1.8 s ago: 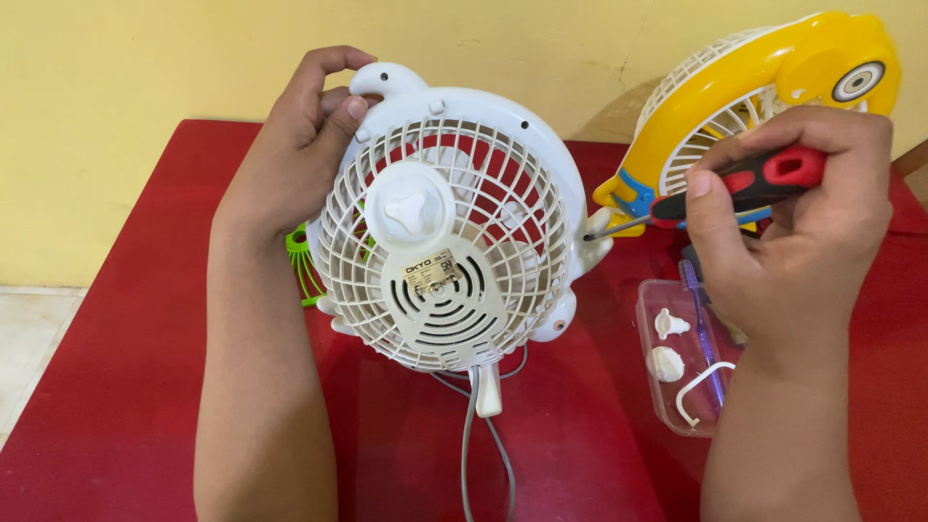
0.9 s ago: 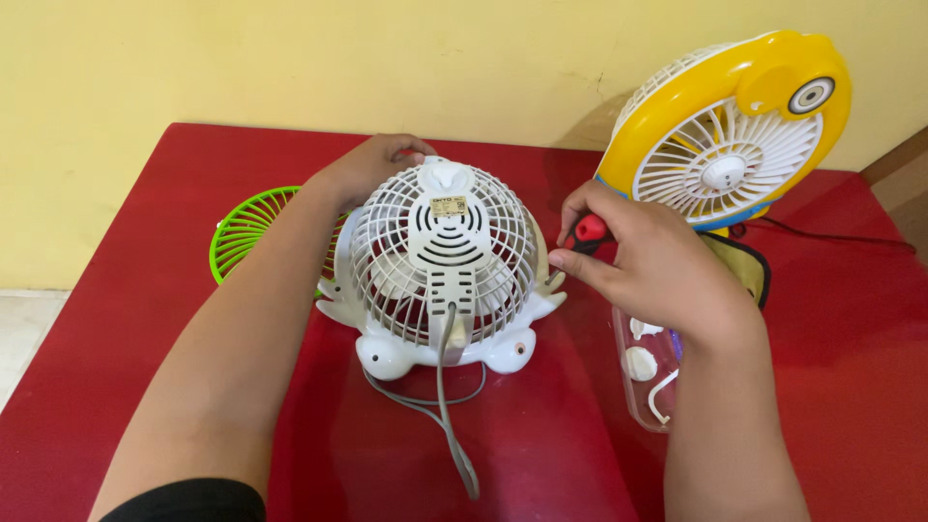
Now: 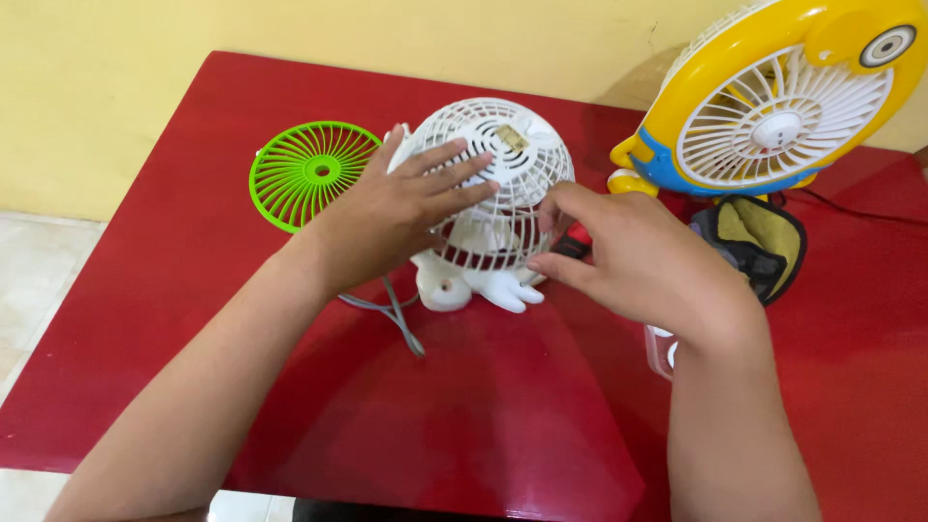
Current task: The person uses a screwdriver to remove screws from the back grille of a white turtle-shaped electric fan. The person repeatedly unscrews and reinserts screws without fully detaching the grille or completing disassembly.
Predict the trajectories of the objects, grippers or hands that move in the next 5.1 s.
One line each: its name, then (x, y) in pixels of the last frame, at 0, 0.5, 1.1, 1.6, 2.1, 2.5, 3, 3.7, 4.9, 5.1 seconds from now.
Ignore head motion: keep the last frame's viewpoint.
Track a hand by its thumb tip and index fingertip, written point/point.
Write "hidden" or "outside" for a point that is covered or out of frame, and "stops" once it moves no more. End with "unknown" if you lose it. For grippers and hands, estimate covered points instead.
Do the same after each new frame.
white turtle-shaped electric fan: (481, 200) (469, 203) (468, 209) (449, 206) (455, 205) (457, 203) (460, 207) (451, 210) (461, 204) (461, 204)
red and black screwdriver: (566, 249) (531, 252) (538, 253) (534, 258) (532, 250) (528, 257) (530, 253) (536, 247) stops
left hand: (434, 245)/(494, 185) (430, 234)/(479, 189) (445, 235)/(475, 174) (504, 132)/(536, 120) (506, 148)/(537, 167) (503, 137)/(536, 162) (508, 136)/(539, 165) (541, 237)/(565, 194) (535, 237)/(564, 201) (556, 235)/(584, 213)
right hand: (537, 269)/(556, 229) (518, 256)/(523, 223) (523, 237)/(545, 205) (534, 260)/(545, 214) (536, 268)/(516, 235) (546, 214)/(542, 251) (573, 186)/(536, 227) (621, 150)/(509, 212) (552, 251)/(552, 119) (551, 261)/(536, 119)

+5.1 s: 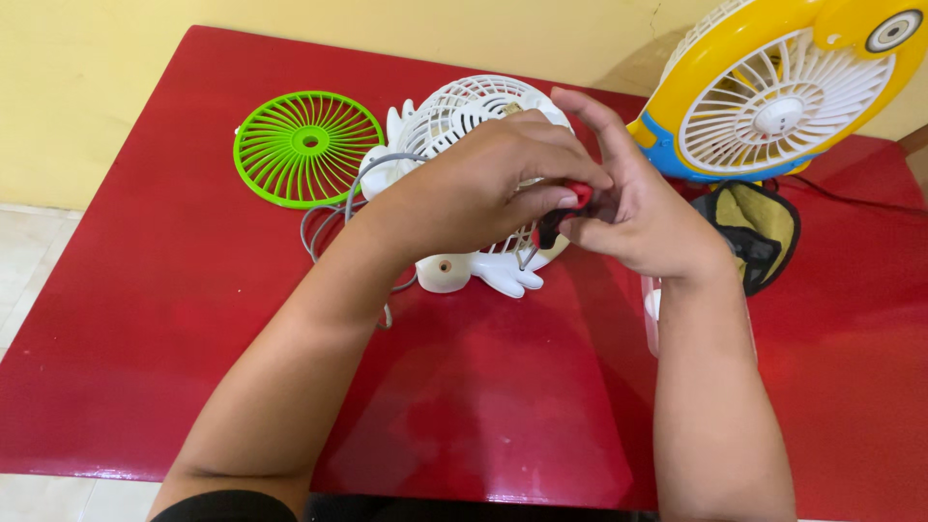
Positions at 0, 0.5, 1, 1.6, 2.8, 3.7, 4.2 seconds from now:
red and black screwdriver: (554, 222) (539, 218) (545, 218) (545, 215) (548, 206) (542, 205) (537, 207)
left hand: (574, 212)/(605, 188) (584, 202)/(538, 163) (571, 203)/(578, 183) (567, 182)/(540, 149) (497, 297)/(514, 280) (486, 302)/(508, 283) (497, 298)/(489, 278)
right hand: (565, 240)/(553, 95) (549, 230)/(577, 79) (543, 249)/(557, 89) (550, 219)/(558, 93) (543, 217)/(549, 169) (533, 197)/(524, 145) (533, 199)/(523, 145)

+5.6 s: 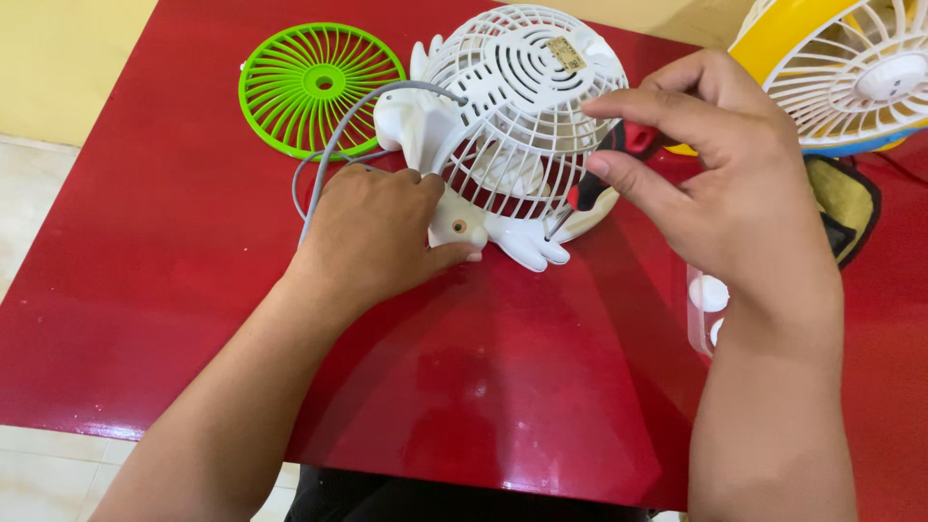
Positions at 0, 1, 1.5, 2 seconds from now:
left hand: (472, 260)/(423, 212) (514, 270)/(522, 246) stops
right hand: (594, 169)/(592, 101) (581, 173)/(605, 136) (607, 185)/(603, 127) (592, 172)/(592, 84)

